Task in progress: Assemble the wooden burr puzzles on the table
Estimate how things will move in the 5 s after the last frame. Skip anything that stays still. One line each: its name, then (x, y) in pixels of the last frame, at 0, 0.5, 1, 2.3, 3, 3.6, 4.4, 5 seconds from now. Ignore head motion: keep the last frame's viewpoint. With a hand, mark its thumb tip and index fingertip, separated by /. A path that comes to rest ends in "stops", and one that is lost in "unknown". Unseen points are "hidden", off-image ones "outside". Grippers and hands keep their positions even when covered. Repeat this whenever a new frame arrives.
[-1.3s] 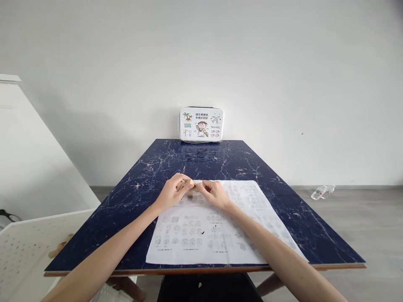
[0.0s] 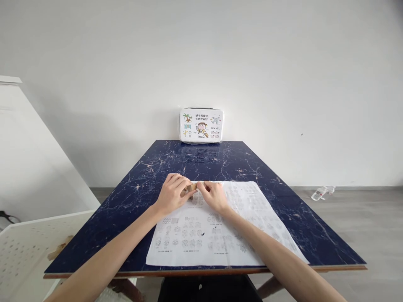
light notched wooden block: (190, 190) (189, 192) (187, 194) (193, 198) (190, 194) (186, 191) (183, 188) (182, 183)
light notched wooden block: hidden hidden (192, 194) (197, 198) (194, 195) (190, 191) (188, 187) (187, 184)
light notched wooden block: hidden hidden (197, 192) (201, 198) (200, 195) (194, 191) (193, 187) (192, 185)
left hand: (195, 190)/(191, 190) (194, 188)/(189, 191) (191, 183)/(188, 192) (197, 189)/(195, 190) (188, 186)/(193, 182) (193, 195)/(193, 183) (194, 193)/(193, 179) (186, 197)/(186, 207)
right hand: (200, 183)/(209, 194) (199, 186)/(209, 194) (196, 189)/(207, 197) (203, 188)/(211, 194) (192, 208)/(192, 187) (195, 203)/(189, 182) (205, 191)/(198, 186) (200, 201)/(195, 206)

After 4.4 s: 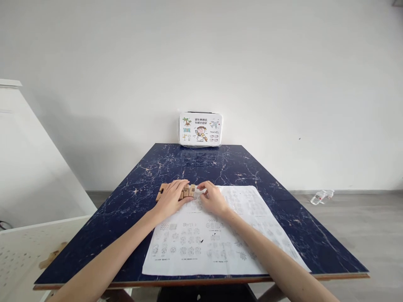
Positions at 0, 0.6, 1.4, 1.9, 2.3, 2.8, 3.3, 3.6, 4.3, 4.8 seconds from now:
flat slotted wooden plank: hidden (176, 189) (176, 189) (176, 189) (176, 189) (176, 189) (176, 189) (175, 191) (174, 197) (173, 197)
left hand: (193, 198)/(192, 183) (185, 202)/(185, 212) (184, 204)/(185, 212) (185, 203)/(185, 212) (185, 204)/(186, 212) (184, 202)/(184, 211) (182, 201)/(183, 210) (178, 194)/(180, 203) (174, 187)/(172, 184) (176, 187)/(171, 183)
right hand: (205, 195)/(198, 190) (199, 206)/(194, 211) stops

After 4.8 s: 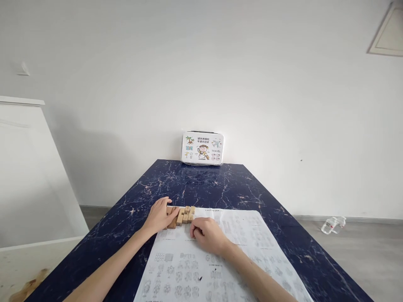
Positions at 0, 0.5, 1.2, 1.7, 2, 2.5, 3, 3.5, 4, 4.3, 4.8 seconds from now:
flat slotted wooden plank: hidden (166, 210) (165, 208) (167, 209) (167, 210) (168, 210) (168, 210) (153, 231) hidden hidden hidden
flat slotted wooden plank: (174, 219) (172, 218) (170, 219) (169, 222) (172, 223) (174, 222) (174, 222) (171, 221) (172, 227) (172, 227) (171, 222)
flat slotted wooden plank: (169, 211) (168, 216) (163, 234) (163, 234) (163, 234) (163, 234) (163, 234) (163, 234) (163, 234) (168, 242) (168, 236)
left hand: (178, 208)/(173, 203) (174, 209)/(171, 203) (171, 209)/(171, 204) (170, 212)/(172, 206) (172, 210)/(171, 212) (173, 208)/(169, 213) (174, 207)/(170, 212) (171, 206)/(163, 217) (177, 215)/(165, 226) (174, 213)/(160, 225) (171, 208)/(157, 221)

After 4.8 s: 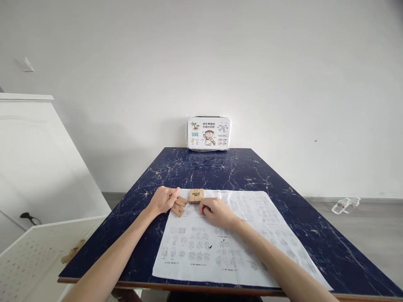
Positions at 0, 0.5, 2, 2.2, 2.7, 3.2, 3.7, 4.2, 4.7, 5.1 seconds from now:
flat slotted wooden plank: hidden (186, 190) (185, 184) (185, 185) (191, 189) (197, 190) (198, 187) (199, 185) stops
flat slotted wooden plank: (180, 201) hidden (187, 198) (186, 198) (193, 200) (209, 207) (222, 183) (210, 183) stops
flat slotted wooden plank: (177, 209) (186, 199) (185, 211) (184, 214) (197, 205) (216, 211) (213, 207) stops
left hand: (179, 190)/(167, 201) (180, 180)/(179, 198) (181, 178)/(179, 192) (182, 178)/(180, 193) (187, 182)/(182, 193) (193, 184)/(193, 191) (193, 185)/(194, 189) (197, 188)/(200, 186) stops
right hand: (209, 210)/(204, 216) (201, 215)/(197, 215) (195, 205)/(193, 210) (195, 206)/(192, 211) (204, 195)/(205, 204) (212, 197)/(217, 203) (223, 180)/(226, 186) (215, 184)/(214, 184) (212, 187)/(217, 187) (211, 189)/(216, 189)

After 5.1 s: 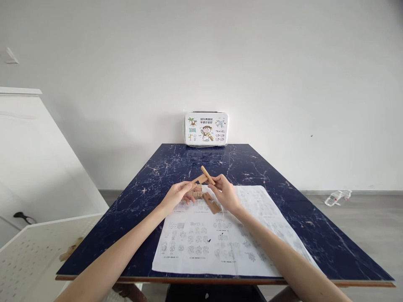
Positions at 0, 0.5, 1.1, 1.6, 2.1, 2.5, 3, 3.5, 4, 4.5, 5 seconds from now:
flat slotted wooden plank: (208, 176) (206, 177) (206, 178) (206, 177) (205, 177) (204, 176) (205, 176) (197, 180) (199, 183) stops
left hand: (195, 183)/(199, 184) (194, 184)/(198, 185) (195, 185)/(193, 190) (195, 185)/(194, 190) (197, 187)/(195, 191) (196, 186)/(199, 187) (196, 187)/(201, 186) (197, 186)/(202, 186) (201, 188)/(205, 192) (202, 190)/(204, 195) (201, 190)/(204, 197)
right hand: (209, 184)/(213, 184) (208, 185)/(210, 186) (210, 186)/(211, 187) (211, 186)/(209, 185) (211, 186)/(209, 186) (212, 185)/(207, 182) (211, 186)/(207, 183) (206, 190)/(203, 189) stops

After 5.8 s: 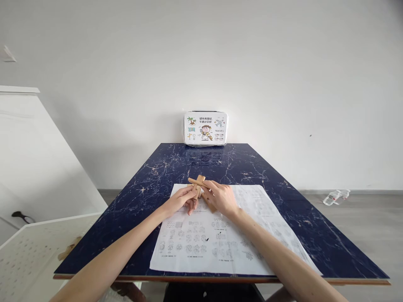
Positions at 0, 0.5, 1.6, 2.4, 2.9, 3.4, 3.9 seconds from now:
flat slotted wooden plank: (199, 183) (199, 183) (193, 179) (190, 178) (192, 180) (193, 183) (193, 185)
flat slotted wooden plank: (198, 183) (199, 183) (194, 178) (191, 176) (193, 177) (195, 180) (196, 181)
flat slotted wooden plank: (210, 201) (210, 201) (208, 198) (215, 176) (206, 177) (202, 179) (201, 179)
left hand: (199, 190)/(202, 197) (198, 189)/(202, 195) (194, 184)/(193, 193) (190, 181)/(192, 188) (192, 182)/(190, 191) (193, 184)/(194, 192) (193, 186)/(194, 194)
right hand: (204, 188)/(202, 188) (204, 188)/(203, 188) (207, 197)/(214, 198) (213, 178)/(212, 176) (211, 179)/(212, 183) (208, 185)/(207, 180) (208, 185)/(206, 180)

